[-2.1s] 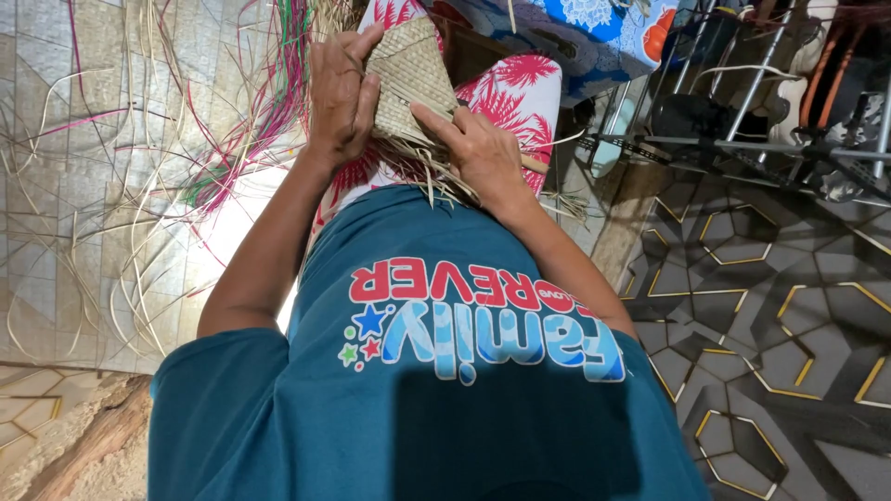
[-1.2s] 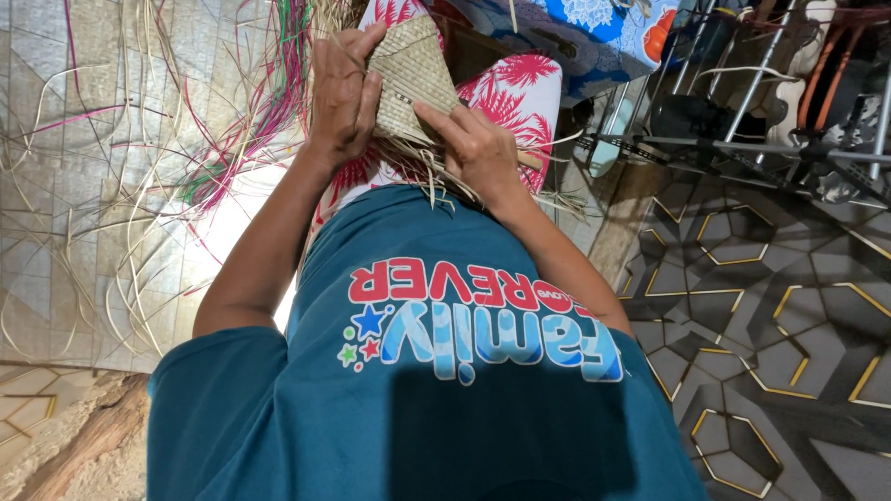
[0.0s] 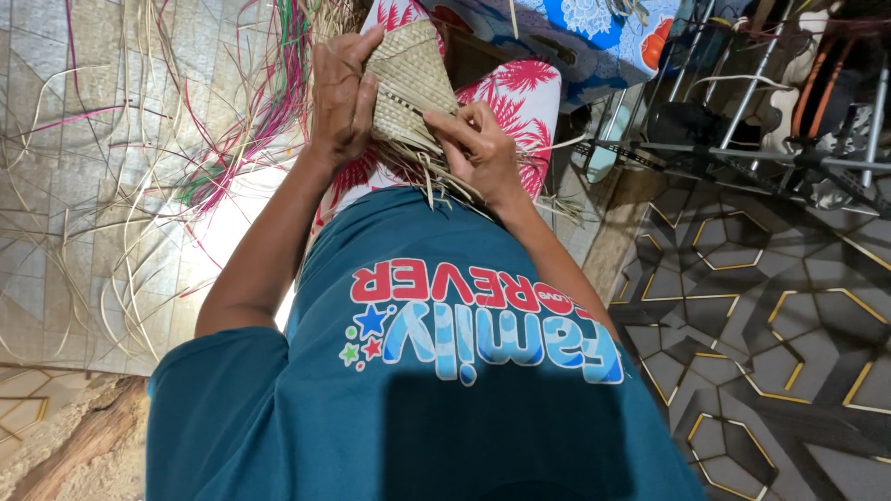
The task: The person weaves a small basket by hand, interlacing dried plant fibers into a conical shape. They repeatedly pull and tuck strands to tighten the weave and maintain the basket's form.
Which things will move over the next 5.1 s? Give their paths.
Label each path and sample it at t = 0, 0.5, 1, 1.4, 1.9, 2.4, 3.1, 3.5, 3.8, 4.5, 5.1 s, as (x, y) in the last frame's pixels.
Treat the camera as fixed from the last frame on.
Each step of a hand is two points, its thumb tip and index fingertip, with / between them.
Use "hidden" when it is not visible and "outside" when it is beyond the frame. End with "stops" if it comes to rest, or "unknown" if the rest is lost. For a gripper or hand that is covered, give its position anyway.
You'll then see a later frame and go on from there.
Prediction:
small woven straw basket: (409, 89) (411, 89) (419, 74) (408, 69) (407, 71) (400, 77) stops
left hand: (370, 75)/(376, 32) (377, 75)/(387, 33) (410, 84)/(406, 46) (398, 92)/(422, 75) (412, 118)/(409, 120) (366, 79)/(362, 90) (359, 87)/(357, 92) (363, 84)/(360, 86) (362, 86)/(360, 88) (360, 83)/(365, 87) (374, 86)/(377, 73)
right hand: (439, 134)/(431, 112) (437, 125)/(426, 114) (432, 116)/(421, 104) (428, 118)/(421, 106) (431, 119)/(427, 117) (430, 111)/(430, 99) (420, 114)/(421, 103) stops

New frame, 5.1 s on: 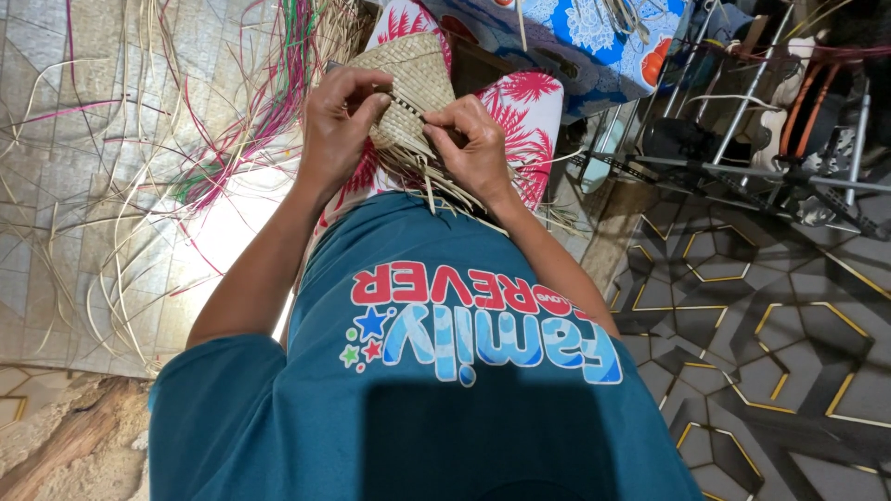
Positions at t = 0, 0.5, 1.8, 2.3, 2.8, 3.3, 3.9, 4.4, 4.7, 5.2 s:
small wooden-handled knife: hidden hidden (518, 176) (523, 175) (543, 196) (557, 193) hidden hidden hidden (541, 160)
left hand: (383, 96)/(387, 84) (377, 95)/(379, 105) (386, 102)/(377, 59) (378, 108)/(382, 88) (371, 90)/(371, 84) (360, 98)/(366, 98) (369, 103)/(372, 102) (387, 90)/(390, 73) (375, 83)/(369, 32) (375, 86)/(377, 32)
right hand: (426, 127)/(427, 120) (424, 128)/(427, 123) (451, 147)/(430, 117) (445, 149)/(432, 119) (482, 157)/(453, 134) (499, 160)/(473, 137) (520, 173)/(504, 151) (561, 133)/(575, 108) (561, 145)/(561, 136) (452, 135)/(426, 120)

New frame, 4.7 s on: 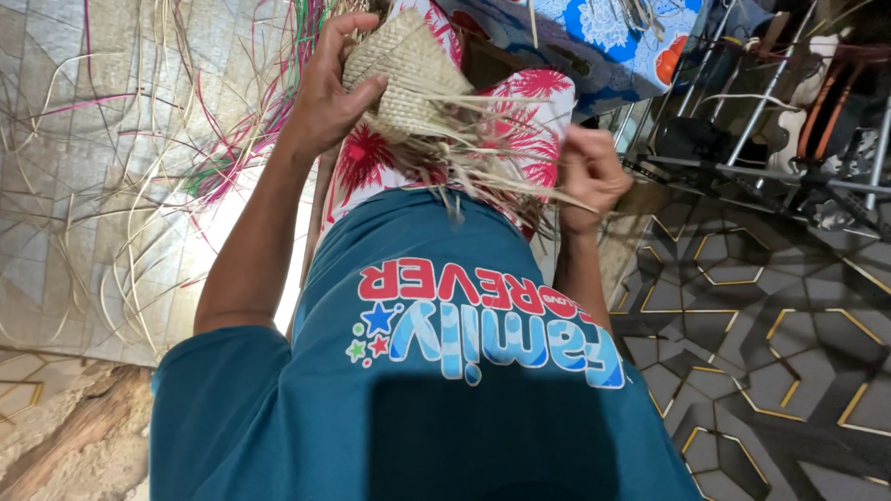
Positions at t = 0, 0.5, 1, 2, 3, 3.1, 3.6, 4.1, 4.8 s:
small woven straw basket: (409, 79) (404, 87) (402, 86) (395, 90) (398, 84) (399, 85) (395, 96) (405, 96) (404, 94)
small wooden-handled knife: hidden (547, 158) (539, 159) (522, 143) hidden hidden hidden hidden (547, 185)
left hand: (381, 79)/(376, 27) (382, 82)/(384, 27) (384, 93)/(384, 22) (378, 103)/(386, 76) (382, 90)/(393, 60) (393, 101)/(396, 68) (393, 86)/(391, 24) (432, 133)/(390, 53) (387, 98)/(391, 55)
right hand: (569, 143)/(568, 134) (458, 132)/(432, 116) (444, 133)/(427, 109) (429, 125)/(409, 112) (478, 118)/(467, 96) (476, 117)/(466, 97) (450, 142)/(455, 133) (450, 135)/(454, 134) (457, 161)/(445, 131)

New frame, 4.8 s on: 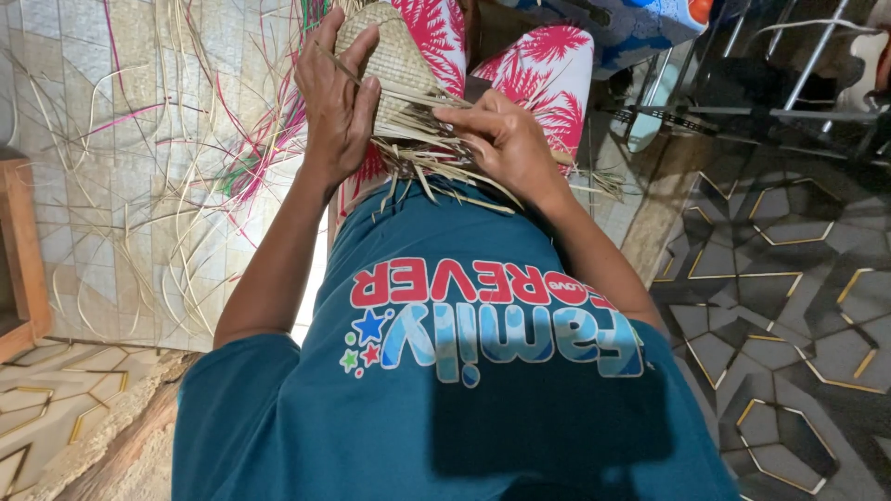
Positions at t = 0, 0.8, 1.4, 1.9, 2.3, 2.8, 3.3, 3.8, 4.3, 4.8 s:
small woven straw basket: (391, 72) (394, 72) (394, 74) (396, 76) (395, 76) (396, 76) (403, 75) stops
small wooden-handled knife: (558, 156) (551, 150) (544, 138) (543, 135) (542, 133) (536, 140) (556, 137) (533, 153) (539, 147) (546, 140)
left hand: (372, 79)/(372, 30) (372, 79)/(369, 31) (371, 75)/(370, 30) (373, 79)/(373, 33) (372, 78)/(376, 33) (369, 74)/(374, 32) (381, 77)/(386, 36) (376, 77)/(385, 34) (379, 78)/(388, 36) (390, 78)/(398, 35)
right hand: (457, 138)/(440, 107) (468, 131)/(439, 104) (445, 107)/(433, 98) (454, 119)/(435, 106) (453, 121)/(432, 100) (466, 112)/(432, 101) (475, 134)/(432, 103) (465, 132)/(430, 110) (465, 124)/(434, 113) (458, 130)/(429, 109)

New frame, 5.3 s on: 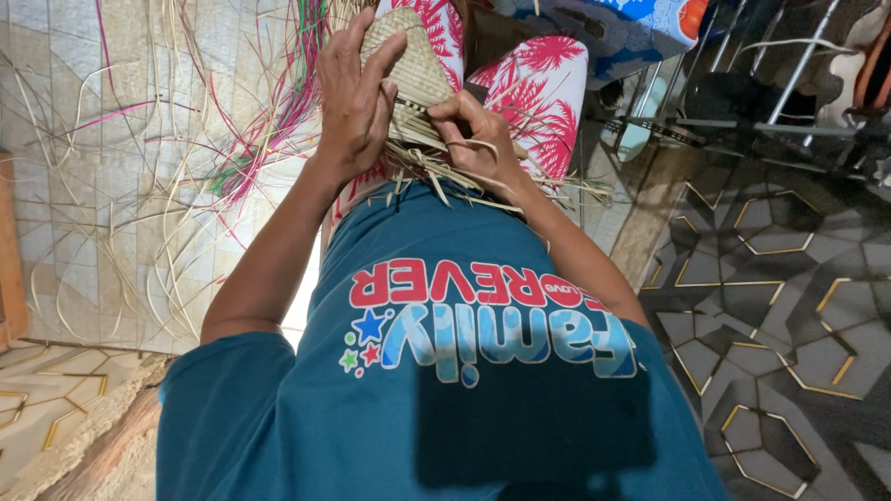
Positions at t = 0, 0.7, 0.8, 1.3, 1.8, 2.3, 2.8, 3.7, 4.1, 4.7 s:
small woven straw basket: (406, 75) (393, 71) (393, 70) (401, 69) (394, 70) stops
left hand: (391, 81)/(402, 37) (343, 31)/outside (335, 35)/outside (401, 93)/(383, 85) (375, 92)/(367, 97) (360, 84)/(358, 93) (368, 87)/(365, 94) (382, 84)/(379, 89) (406, 88)/(375, 90) (374, 94)/(379, 84)
right hand: (440, 121)/(431, 114) (432, 121)/(428, 104) (433, 119)/(429, 103) (432, 118)/(430, 104) (429, 116)/(428, 104) (422, 115)/(420, 104) stops

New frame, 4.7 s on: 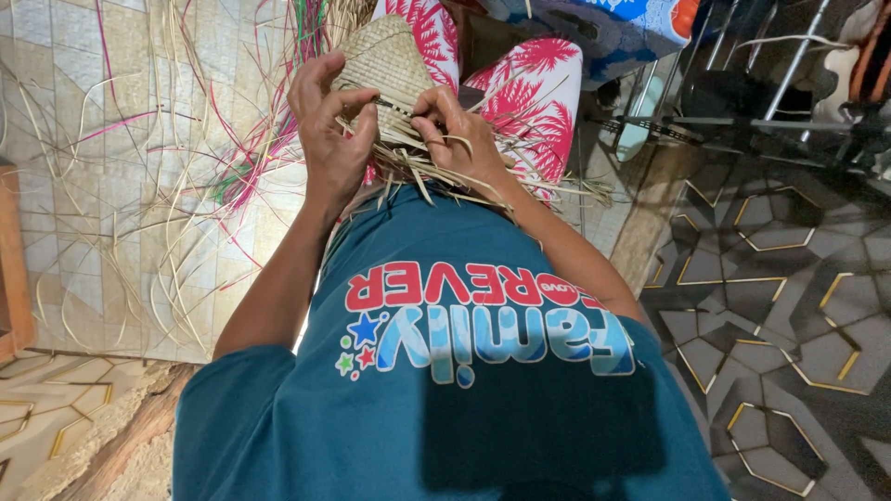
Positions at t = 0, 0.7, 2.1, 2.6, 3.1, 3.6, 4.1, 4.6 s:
small wooden-handled knife: hidden hidden hidden hidden hidden (556, 176) (569, 183) (597, 166)
left hand: (370, 104)/(375, 94) (368, 98)/(368, 99) (384, 94)/(358, 84) (396, 108)/(370, 40) (362, 105)/(364, 81) (381, 104)/(366, 88) (378, 108)/(366, 82) (384, 109)/(361, 73)
right hand: (417, 122)/(418, 111) (416, 122)/(411, 98) (445, 134)/(426, 111) (452, 144)/(427, 126) (469, 150)/(451, 127) (462, 165)/(453, 133) (485, 168)/(477, 142) (618, 106)/(641, 61)

